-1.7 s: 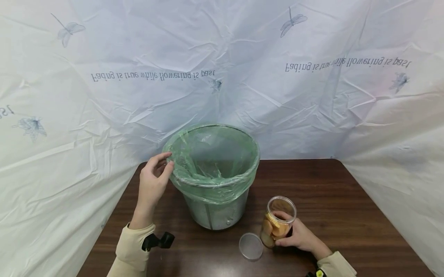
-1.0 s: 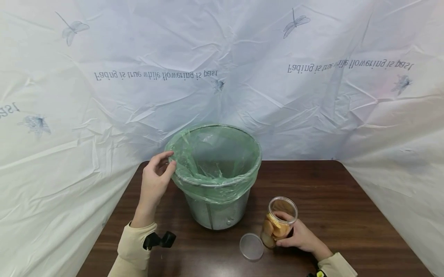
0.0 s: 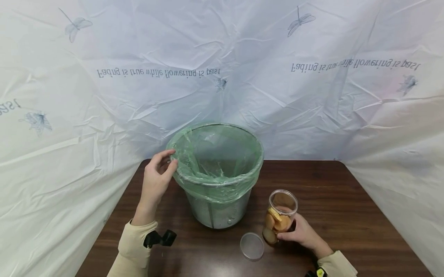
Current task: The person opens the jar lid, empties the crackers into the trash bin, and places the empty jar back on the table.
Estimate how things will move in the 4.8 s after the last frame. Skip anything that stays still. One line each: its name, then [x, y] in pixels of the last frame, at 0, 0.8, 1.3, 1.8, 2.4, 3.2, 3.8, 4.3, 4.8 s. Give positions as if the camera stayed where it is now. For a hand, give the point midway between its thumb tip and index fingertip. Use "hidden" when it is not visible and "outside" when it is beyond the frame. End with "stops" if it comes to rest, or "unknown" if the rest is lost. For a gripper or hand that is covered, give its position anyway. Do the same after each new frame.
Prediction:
clear plastic cracker jar: [279, 218] [284, 206] [290, 197] [295, 188] [299, 181] [300, 175] [300, 170] [298, 165] [295, 160]
right hand: [278, 224] [285, 214] [290, 203] [295, 193] [299, 186] [300, 181] [303, 176] [302, 173] [301, 169]

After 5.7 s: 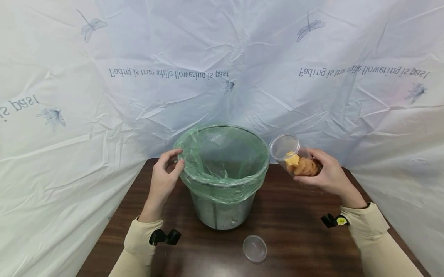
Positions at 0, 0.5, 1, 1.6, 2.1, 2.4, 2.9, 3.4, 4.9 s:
clear plastic cracker jar: [296, 158] [293, 156] [291, 154] [288, 153] [287, 150] [286, 149] [284, 148] [281, 147] [277, 145]
right hand: [301, 166] [300, 163] [299, 161] [297, 159] [295, 157] [296, 154] [295, 153] [293, 151] [287, 146]

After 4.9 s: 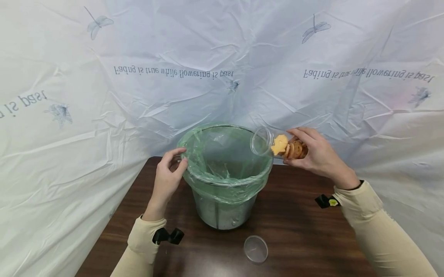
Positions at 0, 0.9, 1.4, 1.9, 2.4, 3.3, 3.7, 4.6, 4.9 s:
right hand: [290, 147] [288, 146] [288, 145] [289, 144] [289, 142] [288, 142] [288, 139] [286, 138] [285, 137]

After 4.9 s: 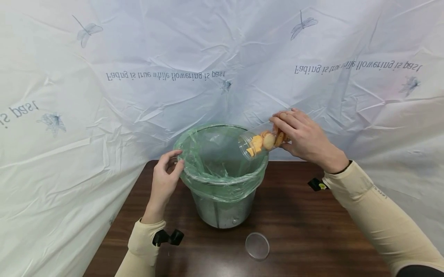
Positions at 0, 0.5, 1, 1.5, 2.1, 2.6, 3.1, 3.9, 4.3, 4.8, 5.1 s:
right hand: [277, 133] [276, 133] [275, 133] [274, 132] [273, 131] [271, 129] [272, 128] [270, 125] [269, 123] stops

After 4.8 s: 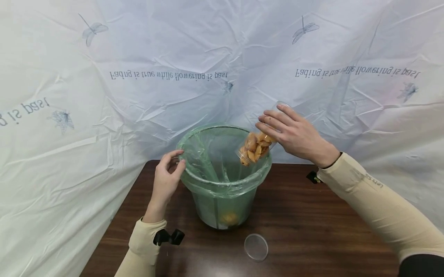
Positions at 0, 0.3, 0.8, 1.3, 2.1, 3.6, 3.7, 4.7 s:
clear plastic cracker jar: [260, 141] [259, 140] [257, 140] [252, 137] [252, 135] [251, 135] [252, 135] [252, 131]
right hand: [269, 124] [267, 124] [262, 125] [257, 122] [255, 122] [252, 124] [252, 124] [252, 120]

